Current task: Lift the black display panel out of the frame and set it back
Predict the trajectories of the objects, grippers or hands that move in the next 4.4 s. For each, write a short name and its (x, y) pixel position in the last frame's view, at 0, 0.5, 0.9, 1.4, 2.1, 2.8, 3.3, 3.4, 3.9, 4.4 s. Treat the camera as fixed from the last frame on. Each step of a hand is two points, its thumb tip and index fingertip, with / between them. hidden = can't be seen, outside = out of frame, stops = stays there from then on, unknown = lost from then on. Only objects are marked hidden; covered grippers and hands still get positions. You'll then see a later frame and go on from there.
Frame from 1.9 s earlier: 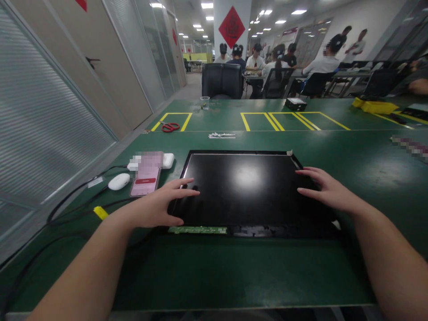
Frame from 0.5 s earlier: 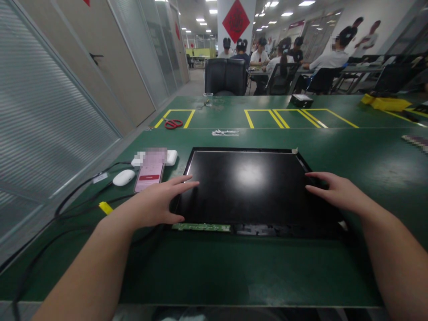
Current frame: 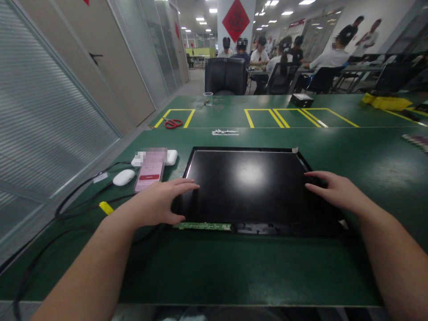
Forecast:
black frame with green circuit board: (255, 228) (255, 228) (255, 228) (255, 228) (256, 227) (256, 225) (257, 222) stops
left hand: (179, 215)/(199, 188) (180, 215)/(198, 189) (178, 215)/(196, 186) (181, 215)/(200, 190) (186, 208)/(196, 187) (185, 186)/(190, 168) (187, 178)/(183, 168) (187, 178)/(183, 168) (187, 181)/(184, 170) (192, 175)/(185, 164)

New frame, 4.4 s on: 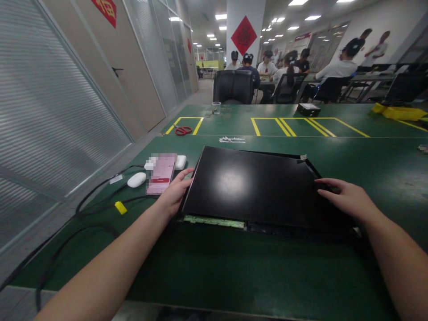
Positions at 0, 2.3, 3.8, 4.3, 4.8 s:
black display panel: (257, 185) hidden (366, 168) (370, 164) (314, 171)
left hand: (201, 179)/(195, 169) (214, 220)/(221, 187) (216, 237)/(226, 200) (217, 228)/(225, 197) (199, 171)/(203, 171)

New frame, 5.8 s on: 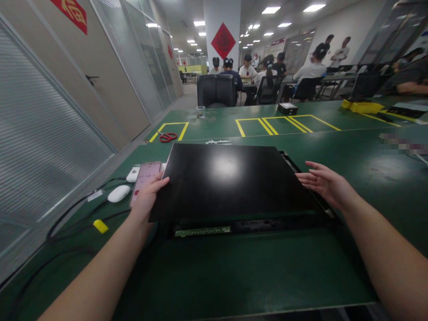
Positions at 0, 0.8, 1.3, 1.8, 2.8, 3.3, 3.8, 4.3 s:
black display panel: (231, 178) (239, 184) stops
left hand: (172, 179)/(172, 169) (189, 188)/(182, 176) (191, 188)/(184, 179) (190, 188)/(189, 175) stops
right hand: (307, 172)/(305, 164) (309, 165)/(306, 165) (310, 165)/(308, 166) (308, 167)/(307, 167) (303, 173)/(303, 175) (301, 177)/(302, 180) stops

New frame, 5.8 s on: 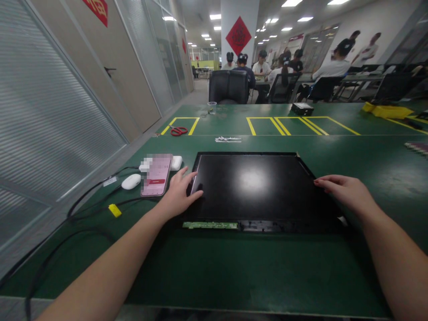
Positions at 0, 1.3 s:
left hand: (200, 192)/(198, 176) (198, 216)/(210, 205)

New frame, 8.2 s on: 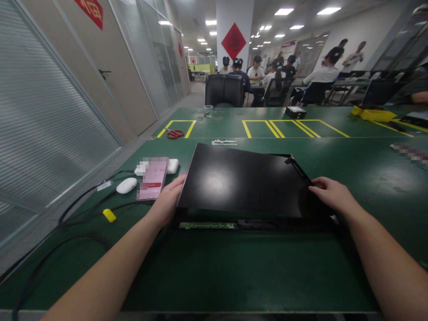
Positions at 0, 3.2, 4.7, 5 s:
black display panel: (246, 181) hidden hidden (260, 174)
left hand: (194, 184)/(196, 175) (207, 243)/(219, 205) (182, 173)/(188, 171) (189, 185)/(196, 172)

